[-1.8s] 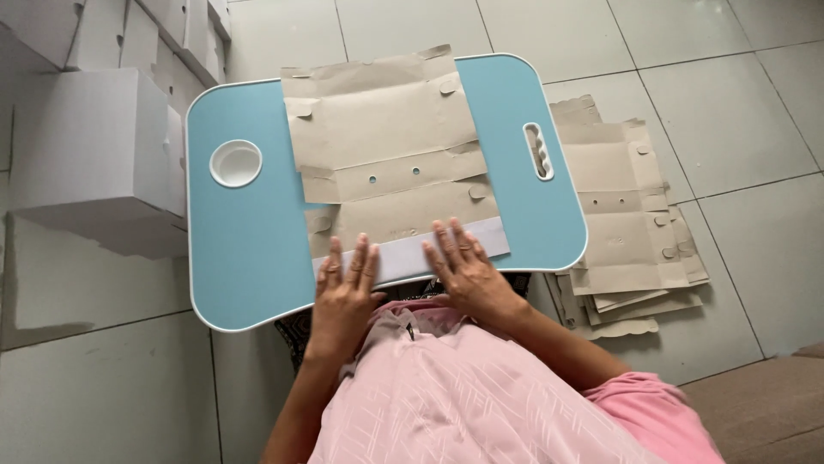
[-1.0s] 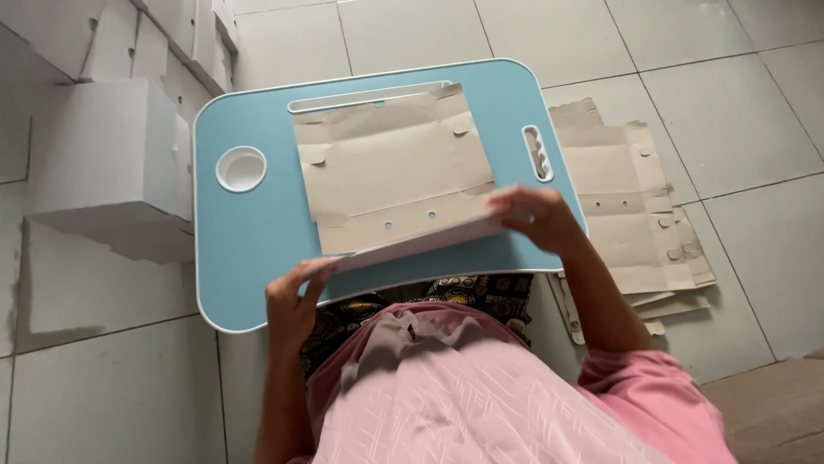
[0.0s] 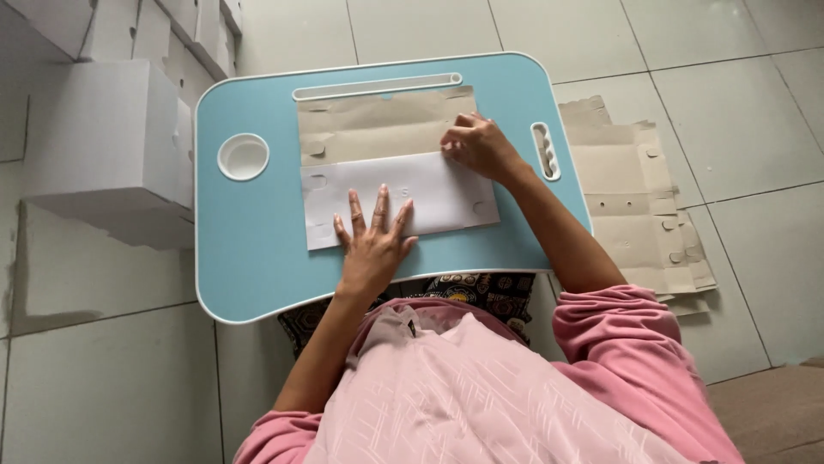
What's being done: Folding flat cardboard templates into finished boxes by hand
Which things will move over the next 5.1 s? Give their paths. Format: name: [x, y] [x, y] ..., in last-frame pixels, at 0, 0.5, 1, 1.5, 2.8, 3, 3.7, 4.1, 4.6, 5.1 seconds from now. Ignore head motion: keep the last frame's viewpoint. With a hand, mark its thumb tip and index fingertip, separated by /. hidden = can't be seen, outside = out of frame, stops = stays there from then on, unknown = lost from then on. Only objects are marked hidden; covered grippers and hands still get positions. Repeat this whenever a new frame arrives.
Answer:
left hand: [415, 241]/[412, 207] [415, 237]/[411, 203] [414, 234]/[411, 200] [413, 224]/[410, 190] [385, 139]/[375, 113] [382, 138]/[370, 110] [350, 134]/[319, 107] [352, 134]/[317, 107] [349, 134]/[315, 106] [405, 151]/[397, 119]
right hand: [445, 148]/[445, 144] [388, 91]/[394, 86] [391, 91]/[396, 93] [393, 84]/[397, 89] [382, 119]/[381, 115] [377, 123]/[373, 107] [441, 114]/[441, 93] [363, 129]/[363, 104] [396, 119]/[409, 93] [442, 110]/[459, 85]

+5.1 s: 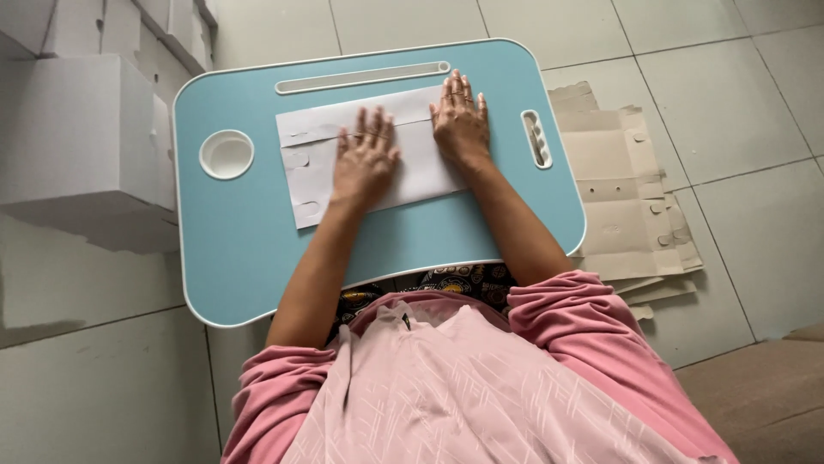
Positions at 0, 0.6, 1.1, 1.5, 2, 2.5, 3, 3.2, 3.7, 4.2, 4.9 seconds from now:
left hand: [396, 149]/[387, 116] [333, 140]/[316, 110] [290, 156]/[287, 150] [305, 159]/[290, 153] [342, 168]/[331, 151] [359, 175]/[351, 142] [359, 180]/[357, 139] [359, 181]/[358, 141] [356, 162]/[361, 137] [296, 154]/[284, 123] [323, 160]/[284, 124]

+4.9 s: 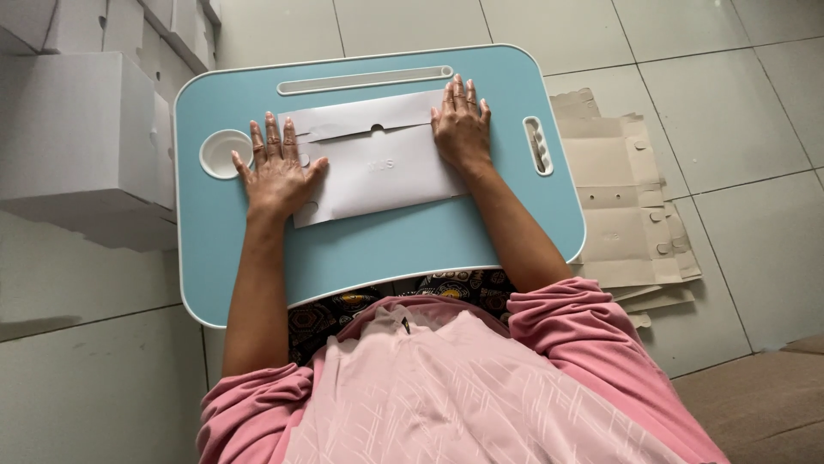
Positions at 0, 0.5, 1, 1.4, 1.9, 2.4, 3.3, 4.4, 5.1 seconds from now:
white and brown cardboard box template: [380, 155] [380, 155] [379, 153] [377, 152] [377, 153] [379, 154] [377, 149] [388, 185] [387, 177]
left hand: [325, 158]/[286, 122] [384, 159]/[362, 120] [380, 157]/[363, 119] [380, 156]/[366, 118] [383, 157]/[370, 121] [382, 160]/[373, 124] [382, 163]/[370, 124] [381, 279]/[383, 273] [363, 284]/[350, 265]
right hand: [435, 110]/[451, 84] [420, 117]/[425, 88] [369, 117]/[396, 89] [391, 110]/[410, 82] [444, 101]/[458, 76] [395, 131]/[404, 133] [390, 140]/[397, 130] [428, 269]/[421, 261] [459, 249]/[454, 217]

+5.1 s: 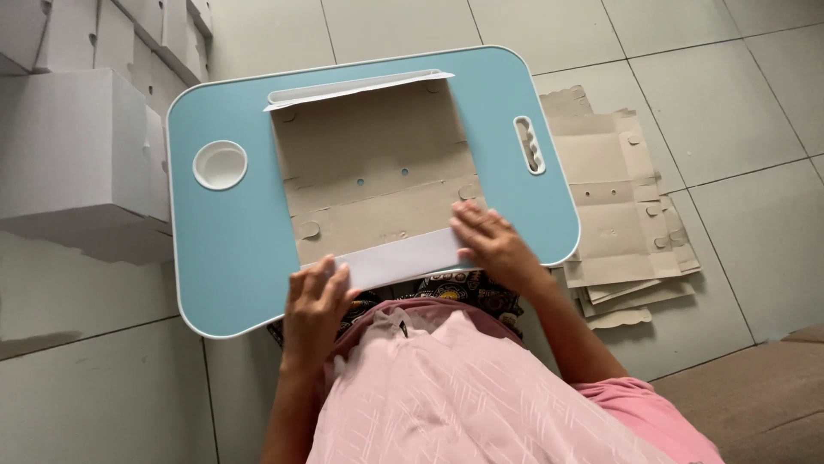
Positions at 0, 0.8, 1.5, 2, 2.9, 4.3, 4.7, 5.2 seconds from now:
white and brown cardboard box template: [382, 182] [382, 179] [383, 174] [381, 172] [379, 172] stops
left hand: [361, 289]/[348, 270] [325, 291]/[306, 272] [325, 276]/[335, 279] [382, 284]/[387, 273] [426, 315]/[437, 261] [421, 247]/[415, 202] [427, 243]/[422, 207] [427, 243]/[422, 207]
right hand: [456, 251]/[450, 220] [487, 241]/[497, 242] [452, 249]/[445, 237] [434, 257]/[426, 253] [477, 206]/[472, 178] [435, 224]/[423, 204] [492, 166]/[485, 136] [417, 167]/[403, 147]

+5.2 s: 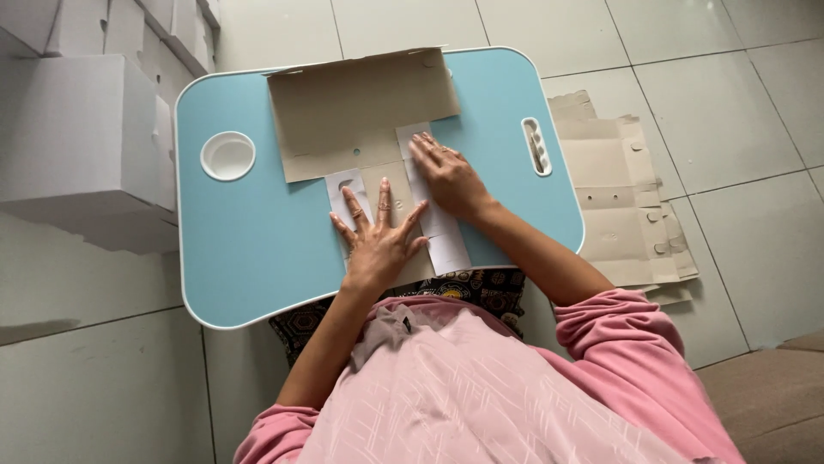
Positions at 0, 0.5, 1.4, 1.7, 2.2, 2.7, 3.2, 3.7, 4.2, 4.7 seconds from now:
left hand: [430, 240]/[425, 204] [286, 187]/[270, 155] [402, 169]/[401, 134] [416, 188]/[410, 152] [421, 202]/[417, 165] [421, 204]/[416, 166] [419, 204]/[416, 166] [281, 136]/[273, 108] [315, 112]/[315, 109] [324, 123]/[303, 101]
right hand: [421, 163]/[407, 143] [427, 166]/[408, 147] [423, 167]/[407, 148] [451, 109]/[445, 91] [418, 83]/[414, 60] [475, 63]/[467, 43] [406, 96]/[398, 73] [375, 141]/[386, 96] [391, 114]/[385, 98] [390, 101]/[439, 39]

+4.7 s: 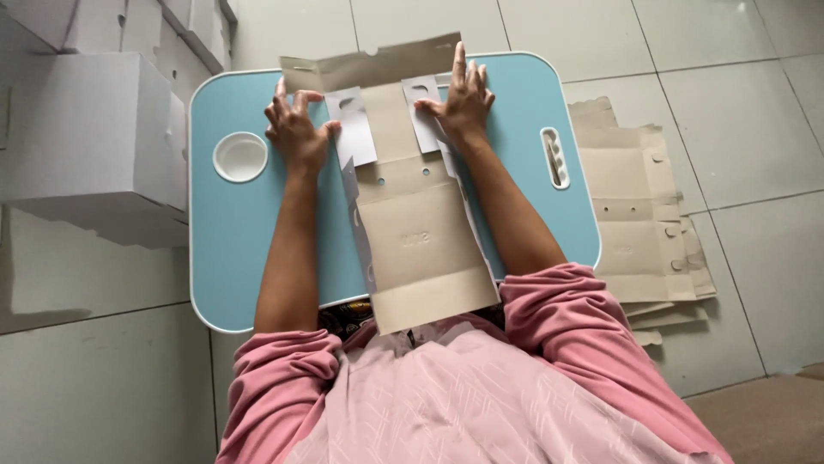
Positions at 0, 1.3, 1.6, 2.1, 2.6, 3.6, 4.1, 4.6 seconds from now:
left hand: [340, 125]/[320, 102] [369, 124]/[339, 83] [372, 154]/[348, 112] [379, 205]/[363, 163] [366, 211]/[341, 164] [387, 306]/[385, 287] [365, 277]/[368, 256] [335, 268]/[331, 232]
right hand: [408, 104]/[461, 43] [392, 114]/[412, 77] [408, 151]/[421, 109] [443, 219]/[444, 172] [483, 192]/[466, 155] [467, 291]/[466, 279] [466, 264]/[464, 259] [466, 243]/[481, 258]

